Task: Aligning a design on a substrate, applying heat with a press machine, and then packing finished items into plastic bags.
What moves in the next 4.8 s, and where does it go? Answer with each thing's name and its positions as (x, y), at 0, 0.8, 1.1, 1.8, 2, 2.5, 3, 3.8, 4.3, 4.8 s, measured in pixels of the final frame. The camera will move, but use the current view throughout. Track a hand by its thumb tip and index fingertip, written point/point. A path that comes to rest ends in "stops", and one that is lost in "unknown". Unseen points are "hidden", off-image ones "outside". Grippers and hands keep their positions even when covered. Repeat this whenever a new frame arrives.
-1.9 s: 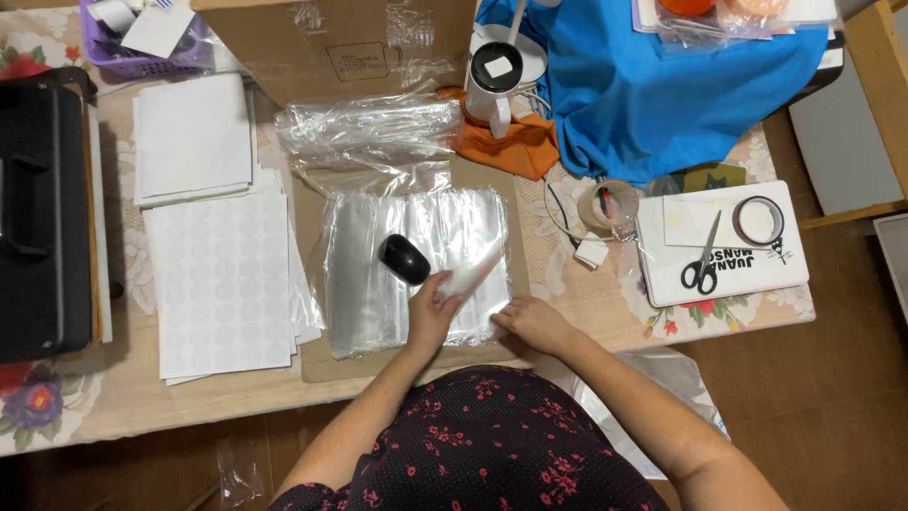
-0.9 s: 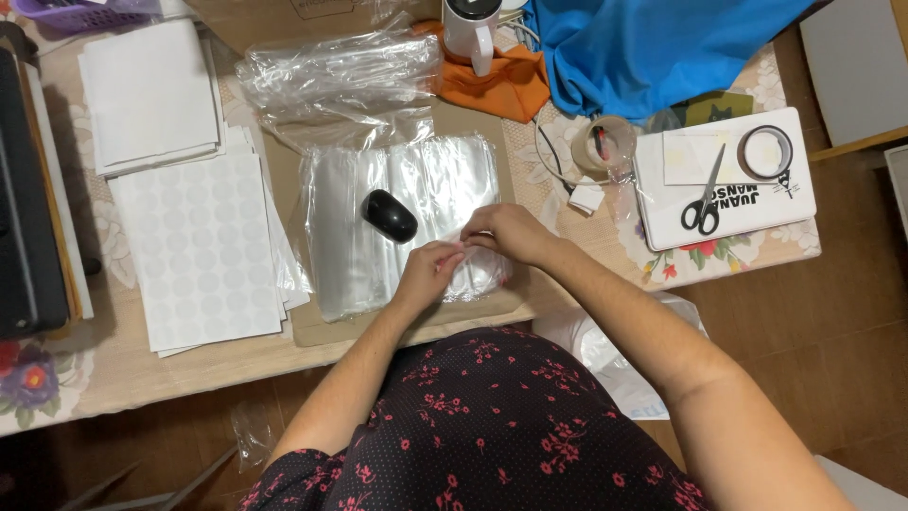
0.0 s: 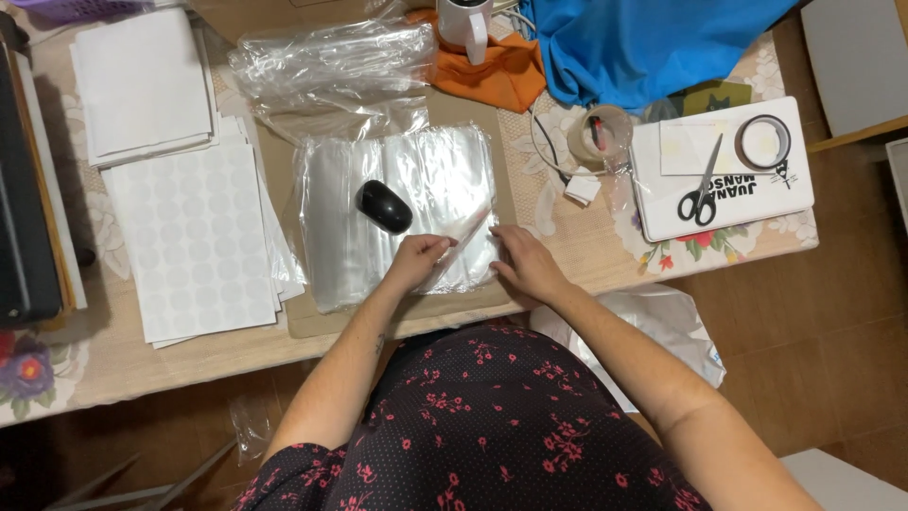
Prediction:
left hand: (453, 243)/(455, 241) (440, 253)/(456, 235) (454, 261)/(456, 253) (441, 253)/(437, 227) (436, 257)/(447, 222) (453, 263)/(424, 212) (437, 251)/(437, 213) (427, 246)/(436, 208) (432, 246)/(443, 210) (435, 250)/(444, 214)
right hand: (492, 268)/(490, 229) (480, 242)/(480, 239) (469, 233)/(468, 231) (491, 263)/(482, 247) (481, 256)/(480, 249) (459, 235)/(460, 231) outside outside outside outside

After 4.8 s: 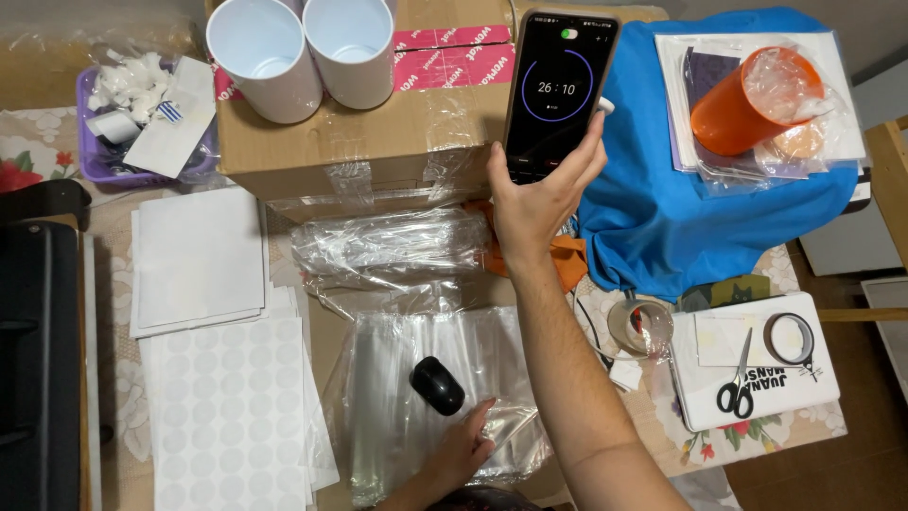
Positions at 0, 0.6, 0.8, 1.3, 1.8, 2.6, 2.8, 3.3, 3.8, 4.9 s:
black computer mouse: (437, 385) (437, 385) (437, 385) (437, 385) (437, 385) (437, 385) (437, 385) (467, 370) (537, 434) (505, 406)
smartphone: (559, 97) (475, 68) (489, 96) stops
stack of clear plastic bags: (448, 402) (448, 402) (447, 403) (450, 401) (459, 407) (454, 401) (455, 404) (443, 387) (448, 396) (454, 384)
left hand: (488, 444)/(495, 400) (491, 443)/(496, 401) (489, 445)/(494, 401) (490, 450)/(485, 403) (483, 442)/(504, 442) (492, 445)/(493, 441) (488, 444)/(488, 440) (472, 435)/(476, 421) (476, 432)/(475, 429) outside
right hand: (502, 146)/(602, 115) (447, 88)/(506, 50) (451, 187)/(503, 137) outside/(560, 502) (541, 482)/(531, 470) (538, 451)/(537, 436) (520, 436)/(521, 429) (469, 410)/(481, 363) (532, 455)/(548, 419) (586, 487)/(603, 454)

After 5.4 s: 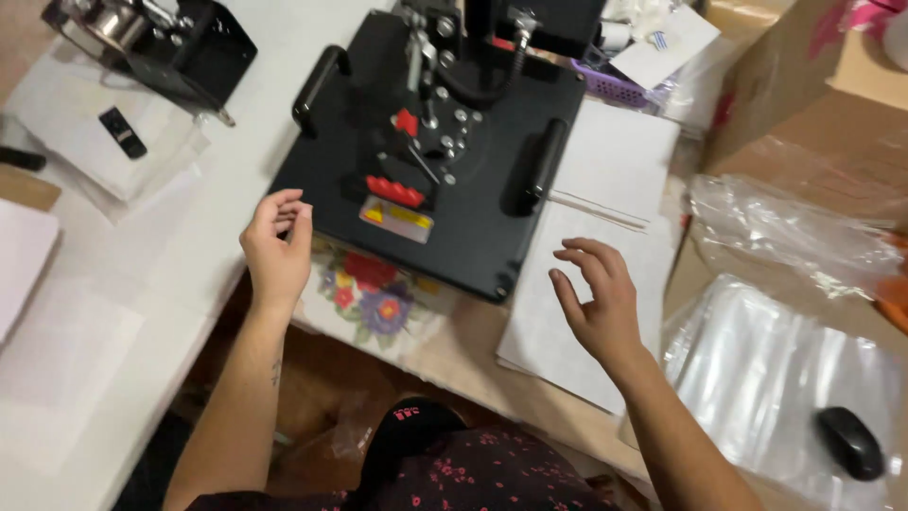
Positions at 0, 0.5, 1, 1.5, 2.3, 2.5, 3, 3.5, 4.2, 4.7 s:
left hand: (305, 208)/(299, 190) (341, 81)/(322, 61) (326, 74)/(318, 68) (326, 79)/(319, 70) (340, 80)/(325, 67) (337, 83)/(324, 71) (329, 77)/(319, 67) (327, 79)/(319, 70) (334, 76)/(321, 70) (341, 80)/(324, 74)
right hand: (552, 271)/(555, 255) (356, 186)/(384, 179) (357, 191)/(384, 188) (357, 195)/(380, 184) (363, 200)/(382, 180) (347, 194)/(380, 182) (339, 166)/(380, 190) (340, 166)/(380, 186) (337, 166)/(376, 186) (279, 185)/(327, 203)

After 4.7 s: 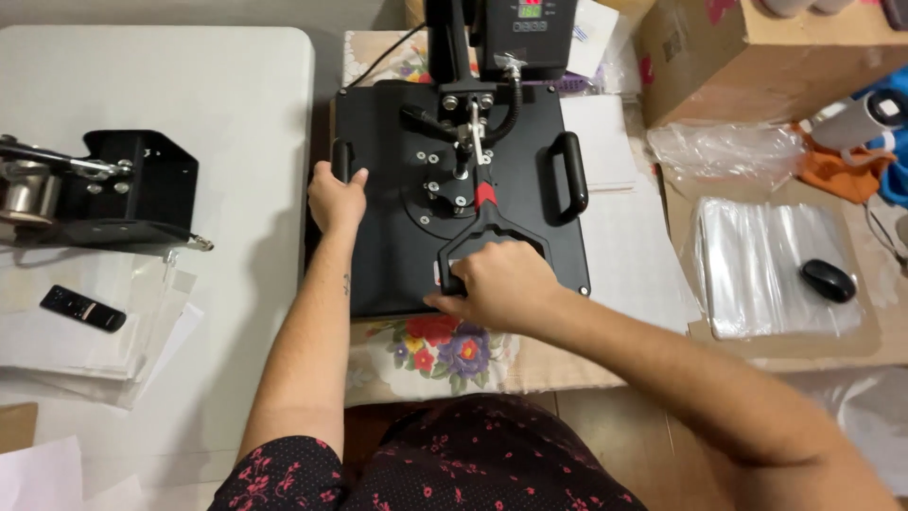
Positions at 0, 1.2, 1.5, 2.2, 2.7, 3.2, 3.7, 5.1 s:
black heat press upper platen with lever: (457, 192) (457, 192) (457, 192) (317, 129) (296, 74) (319, 110) stops
brown teflon sheet: hidden hidden hidden (446, 201) (446, 201) (446, 201) (455, 216) (460, 365)
left hand: (361, 174)/(340, 175) (341, 175)/(326, 158) (330, 164)/(317, 121) (200, 90)/(158, 60) (127, 288)/(114, 278) (307, 209)/(308, 216) (344, 195)/(338, 198) (359, 327)/(351, 316)
right hand: (436, 301)/(476, 295) (469, 7)/outside (544, 201)/(544, 157) (348, 217)/(365, 185) (257, 138)/(263, 115) (480, 174)/(484, 166) (562, 179)/(569, 181) (559, 302)/(567, 293)

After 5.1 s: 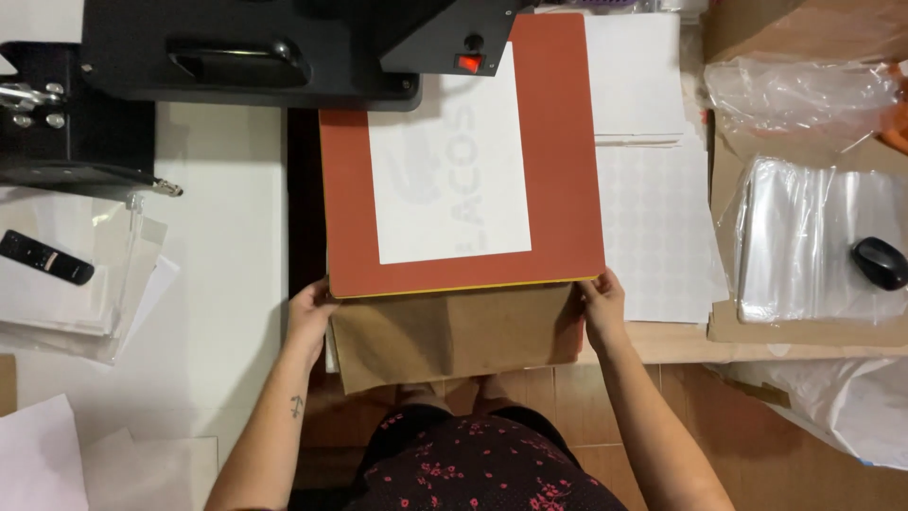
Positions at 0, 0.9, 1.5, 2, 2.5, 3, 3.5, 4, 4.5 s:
brown teflon sheet: (457, 334) (476, 311) stops
white paper with Lacoste print: (448, 163) (448, 163) (311, 213) outside (156, 502) stops
white sheet with circle pattern: (654, 234) (654, 234) (654, 234) (654, 234) (654, 234) (654, 234) (650, 226) (670, 225) (782, 225)
left hand: (347, 298)/(338, 282) (303, 207)/(318, 212) (237, 297)/(231, 289) outside outside (525, 350)/(542, 328) (668, 270)/(633, 223) (685, 275)/(647, 229) (667, 270)/(633, 253)
right hand: (572, 277)/(581, 266) (553, 129)/(548, 150) (454, 172)/(448, 180) (387, 211)/(384, 210) (441, 222)/(440, 218) (636, 253)/(642, 243) (702, 228)/(715, 219) (726, 217)/(730, 215) (875, 225)/(884, 202)

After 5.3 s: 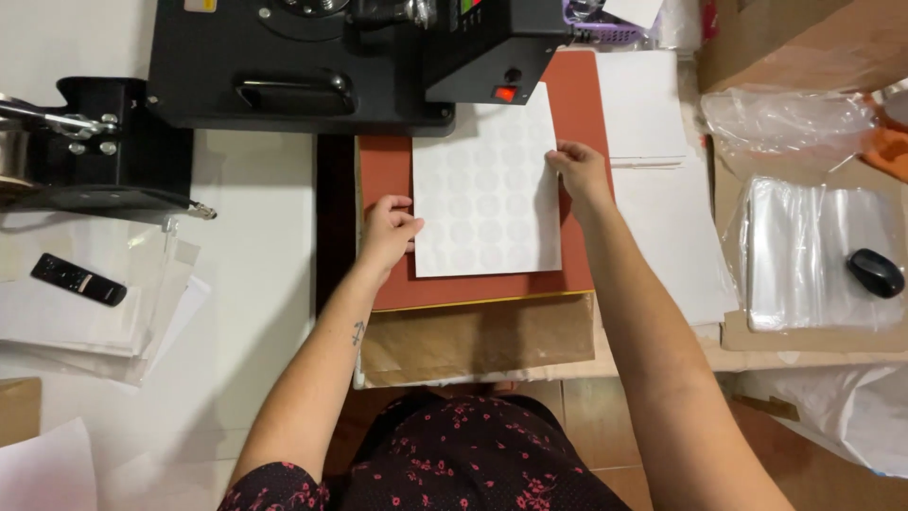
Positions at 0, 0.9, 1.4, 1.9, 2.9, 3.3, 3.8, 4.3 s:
black heat press upper platen with lever: (302, 54) (302, 54) (302, 54) (302, 54) (302, 54) (309, 37) (328, 29) (328, 56)
brown teflon sheet: (480, 338) (476, 334) (482, 342) (484, 264) (481, 207) (494, 208) stops
left hand: (422, 222)/(410, 205) (409, 385)/(407, 346) (351, 362)/(354, 355) (355, 290)/(349, 280) (367, 259)/(349, 251) (362, 276)/(350, 262) (241, 345)/(255, 341) (251, 316)/(261, 311)
right hand: (546, 153)/(554, 145) (582, 349)/(569, 331) (620, 345)/(616, 342) (595, 157)/(598, 155) (606, 175)/(635, 149) (287, 154)/(261, 115) (218, 100)/(262, 97) (280, 163)/(312, 153)

